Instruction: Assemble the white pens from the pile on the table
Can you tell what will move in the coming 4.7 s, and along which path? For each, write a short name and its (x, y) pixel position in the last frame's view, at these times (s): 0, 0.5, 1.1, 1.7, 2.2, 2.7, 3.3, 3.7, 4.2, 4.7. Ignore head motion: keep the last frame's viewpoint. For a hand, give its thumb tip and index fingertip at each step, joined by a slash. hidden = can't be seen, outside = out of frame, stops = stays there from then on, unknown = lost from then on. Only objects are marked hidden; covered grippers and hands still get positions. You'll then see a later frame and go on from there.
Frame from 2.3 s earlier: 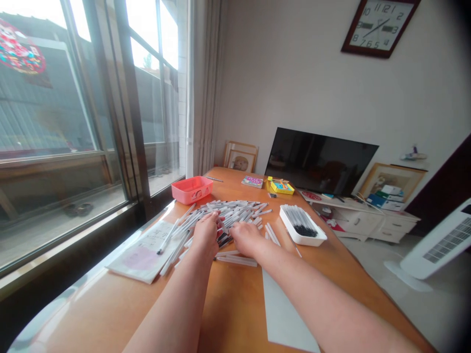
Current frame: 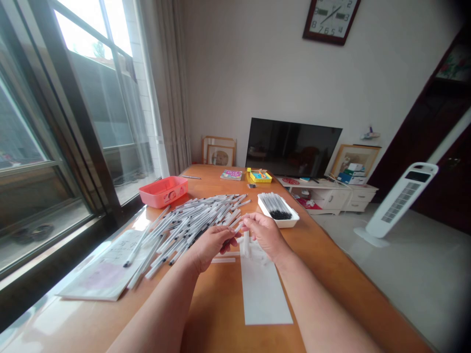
white pen: (239, 230) (277, 211) hidden hidden hidden hidden hidden hidden hidden hidden
left hand: (237, 231)/(241, 238) (224, 223)/(228, 226) (193, 214)/(197, 212) (192, 214)/(196, 212) (195, 214)/(200, 213) (229, 224)/(235, 231) (245, 234)/(246, 243) (245, 235)/(246, 244) stops
right hand: (246, 218)/(243, 220) (277, 218)/(273, 216) (242, 232)/(239, 233) (228, 228)/(229, 231) (226, 229)/(227, 227) (248, 226)/(252, 224) (252, 228)/(252, 225) (250, 230)/(251, 226) (252, 231)/(251, 230) (250, 233)/(253, 234)

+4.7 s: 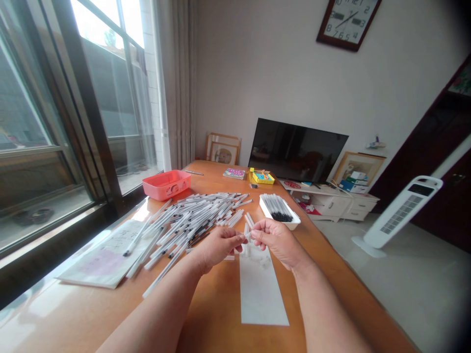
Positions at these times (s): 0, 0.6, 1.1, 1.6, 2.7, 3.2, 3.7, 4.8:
left hand: (248, 237)/(247, 245) (250, 238)/(247, 249) (249, 237)/(245, 247) (248, 238)/(244, 245) (249, 240)/(244, 248) (251, 240)/(245, 246) (250, 242)/(244, 248) (237, 224)/(233, 227)
right hand: (252, 232)/(254, 233) (255, 224)/(258, 241) (255, 222)/(258, 239) (254, 223)/(257, 238) (254, 226)/(259, 238) (255, 224)/(257, 238) (256, 225)/(260, 237) (263, 265)/(265, 262)

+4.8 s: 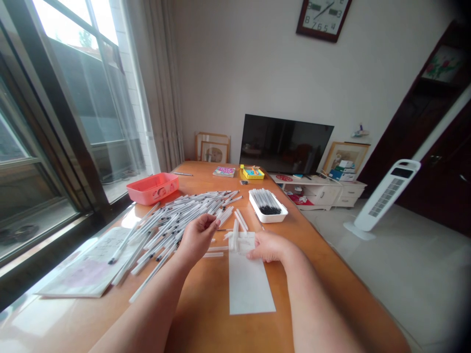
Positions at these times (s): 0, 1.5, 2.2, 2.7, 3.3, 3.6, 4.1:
thin pen refill: (219, 216) (207, 222) (211, 223) (211, 222) (211, 221) (212, 223) (220, 228)
left hand: (221, 221)/(218, 225) (206, 210)/(200, 217) (210, 212)/(206, 219) (211, 213)/(206, 220) (211, 212)/(207, 220) (213, 213)/(209, 220) (223, 218)/(217, 226)
right hand: (250, 259)/(252, 255) (226, 243)/(224, 241) (225, 232)/(226, 233) (226, 230)/(225, 232) (225, 230)/(225, 233) (230, 227)/(229, 235) (227, 238)/(230, 240)

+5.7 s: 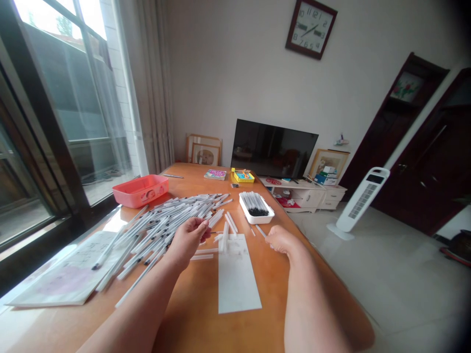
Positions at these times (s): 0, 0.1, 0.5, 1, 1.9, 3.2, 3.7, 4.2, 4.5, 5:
translucent white pen barrel: hidden hidden (259, 231) (260, 234) (256, 226) (251, 217) stops
thin pen refill: (213, 232) (214, 232) (213, 232) (209, 233) (206, 233) (208, 233) (207, 232) (204, 234) (200, 234) (205, 234)
thin pen refill: (252, 230) (252, 230) (252, 230) (252, 230) (252, 230) (252, 230) (252, 230) (252, 230) (252, 230) (239, 223)
left hand: (211, 220)/(208, 225) (212, 220)/(208, 226) (213, 221)/(209, 226) (207, 218)/(203, 224) (203, 216)/(200, 222) (204, 217)/(201, 223) (203, 217)/(200, 223) (196, 214)/(194, 219) (192, 212)/(189, 217) (189, 211)/(186, 216)

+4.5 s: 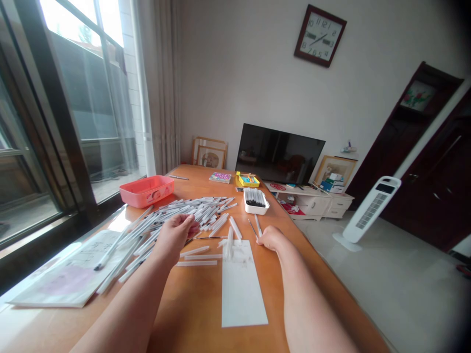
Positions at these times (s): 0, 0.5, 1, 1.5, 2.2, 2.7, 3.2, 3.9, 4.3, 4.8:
thin pen refill: (253, 229) (250, 229) (226, 235) (231, 222) (252, 218) (253, 222) (247, 221) (244, 222) (250, 224) (242, 229)
translucent white pen barrel: (202, 257) (202, 257) (202, 257) (202, 257) (218, 254) (200, 216) (195, 228) (203, 229) (227, 232) (233, 238)
left hand: (199, 215)/(195, 220) (196, 214)/(192, 219) (212, 224)/(210, 229) (219, 233)/(217, 236) (217, 254)/(219, 255) (205, 220)/(202, 209) (192, 221)/(187, 220) (199, 222)/(192, 223) (217, 231)/(210, 233) (230, 242)/(230, 243)
right hand: (258, 244)/(261, 240) (255, 242)/(260, 240) (229, 240)/(231, 241) (233, 224)/(234, 226) (255, 225)/(254, 220) (256, 220)/(255, 218) (264, 215)/(261, 214) (261, 215)/(257, 215) (265, 214)/(260, 212) (251, 219)/(241, 221)

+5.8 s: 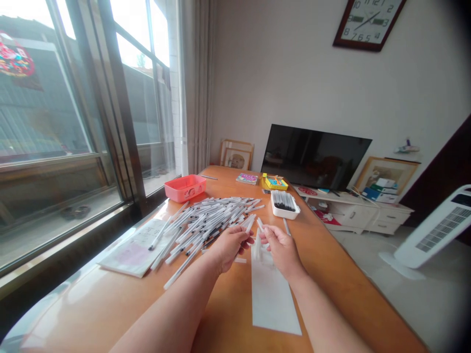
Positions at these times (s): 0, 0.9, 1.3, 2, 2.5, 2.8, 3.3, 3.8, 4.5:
pile of white pens: (205, 223) (206, 213) (206, 214) (208, 217) (209, 219) (210, 219) (212, 221) (211, 222) (215, 215)
translucent white pen barrel: (249, 229) (186, 213) (189, 213) (188, 212) (190, 212) (190, 212) (191, 212) (196, 213) (199, 215)
small black pen cap: hidden (194, 250) (194, 250) (194, 250) (194, 250) (194, 250) (194, 250) (185, 280) (208, 235)
left hand: (252, 233)/(251, 237) (186, 199)/(193, 210) (189, 202)/(195, 212) (187, 201)/(194, 211) (189, 201)/(196, 212) (189, 201)/(196, 212) (191, 201)/(197, 212) (196, 201)/(203, 212) (200, 201)/(205, 213)
right hand: (266, 227)/(261, 227) (214, 224)/(213, 222) (211, 226)/(211, 226) (206, 225)/(206, 227) (210, 230)/(212, 233) (214, 229)/(214, 231) (212, 225)/(211, 226) (203, 282)/(200, 282) (214, 240)/(213, 238)

